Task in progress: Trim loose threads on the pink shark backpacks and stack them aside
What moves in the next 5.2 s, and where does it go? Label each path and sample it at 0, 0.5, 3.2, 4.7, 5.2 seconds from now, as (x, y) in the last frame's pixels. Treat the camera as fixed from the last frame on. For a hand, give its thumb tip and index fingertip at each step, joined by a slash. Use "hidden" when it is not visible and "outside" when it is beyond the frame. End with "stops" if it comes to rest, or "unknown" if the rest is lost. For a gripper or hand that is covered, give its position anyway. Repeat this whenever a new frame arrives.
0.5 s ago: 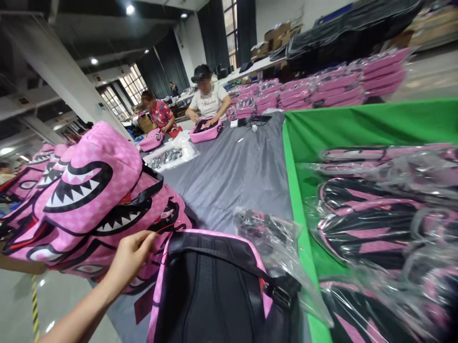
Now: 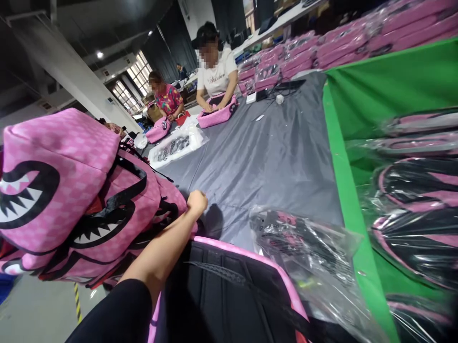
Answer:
pink shark backpack with black padded back: (222, 310) hidden outside stops
red and black hang tags: hidden hidden (145, 283) outside outside
left hand: (205, 197)/(204, 200) (204, 212)/(205, 206) (127, 288)/(138, 266) outside outside

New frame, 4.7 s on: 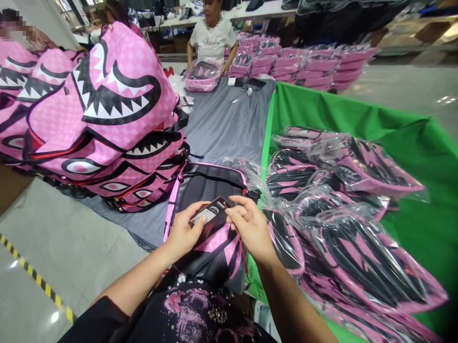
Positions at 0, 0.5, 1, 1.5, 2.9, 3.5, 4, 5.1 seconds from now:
red and black hang tags: (211, 214) (211, 214) (208, 220) (210, 224) (212, 229) (213, 232) (220, 205) (193, 140)
left hand: (203, 218)/(210, 205) (201, 221)/(210, 212) (205, 222)/(207, 211) (208, 230)/(216, 223) (206, 231)/(215, 219) (211, 232)/(221, 234) (217, 203)/(218, 206) (201, 204)/(198, 190)
right hand: (227, 208)/(229, 201) (226, 213)/(223, 206) (225, 215)/(223, 210) (227, 218)/(229, 216) (219, 227)/(224, 226) (221, 231)/(225, 223) (226, 208)/(224, 198) (200, 143)/(196, 144)

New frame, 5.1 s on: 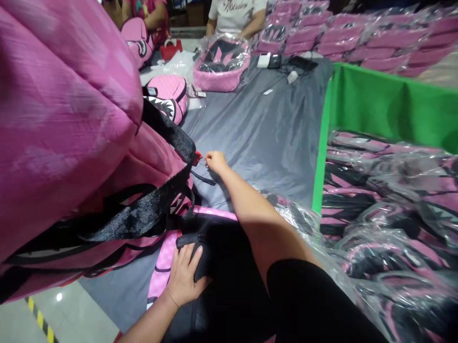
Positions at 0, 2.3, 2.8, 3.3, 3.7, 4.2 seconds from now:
pink shark backpack with black padded back: (218, 281) (217, 305) (223, 328) (220, 301) (213, 322) (215, 316)
red and black hang tags: (197, 158) (190, 175) stops
green thread trimming tool: hidden hidden hidden (320, 309) outside outside
left hand: (202, 272)/(199, 248) outside outside (168, 339)/(171, 324) outside/(192, 342) outside
right hand: (207, 159)/(202, 160) (287, 258)/(284, 258) unknown

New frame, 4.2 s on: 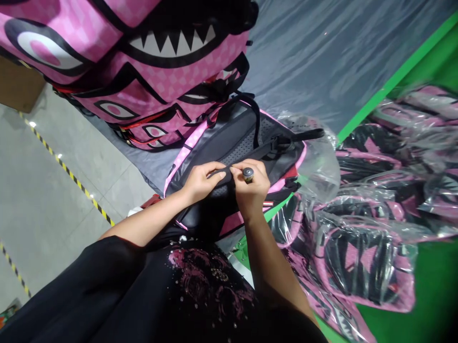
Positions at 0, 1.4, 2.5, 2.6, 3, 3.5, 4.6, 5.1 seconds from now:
pink shark backpack with black padded back: (233, 170) (243, 175) (228, 169) (229, 170) (230, 171) (235, 171) (243, 181) (240, 178)
green thread trimming tool: (248, 175) (259, 179) (232, 186) (229, 186) (252, 181) (235, 189) (268, 187) (250, 181)
left hand: (225, 173)/(228, 172) (233, 179)/(240, 177) (228, 184)/(234, 185) (228, 183)/(233, 182) (231, 179)/(234, 180) (229, 181)/(231, 182) (234, 181)/(236, 181) (227, 174)/(233, 175)
right hand: (237, 169)/(232, 170) (250, 176)/(245, 173) (238, 186)/(236, 188) (237, 185)/(235, 188) (243, 180)/(239, 184) (234, 185)/(232, 189) (252, 178)/(248, 181) (240, 177)/(236, 180)

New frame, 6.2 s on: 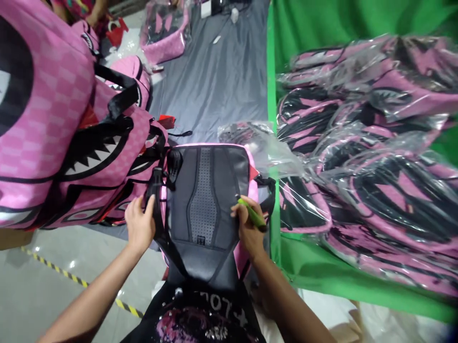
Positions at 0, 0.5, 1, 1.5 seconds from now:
pink shark backpack with black padded back: (208, 212) (213, 206) (221, 198) (218, 195)
green thread trimming tool: (251, 213) (259, 210) (265, 209) (263, 204)
left hand: (153, 210)/(160, 196) (229, 189)/(237, 182) (234, 192)/(235, 184) (233, 194)/(233, 197)
right hand: (237, 202)/(237, 196) (254, 202)/(254, 191) (256, 198)/(252, 193) (249, 194)/(247, 199)

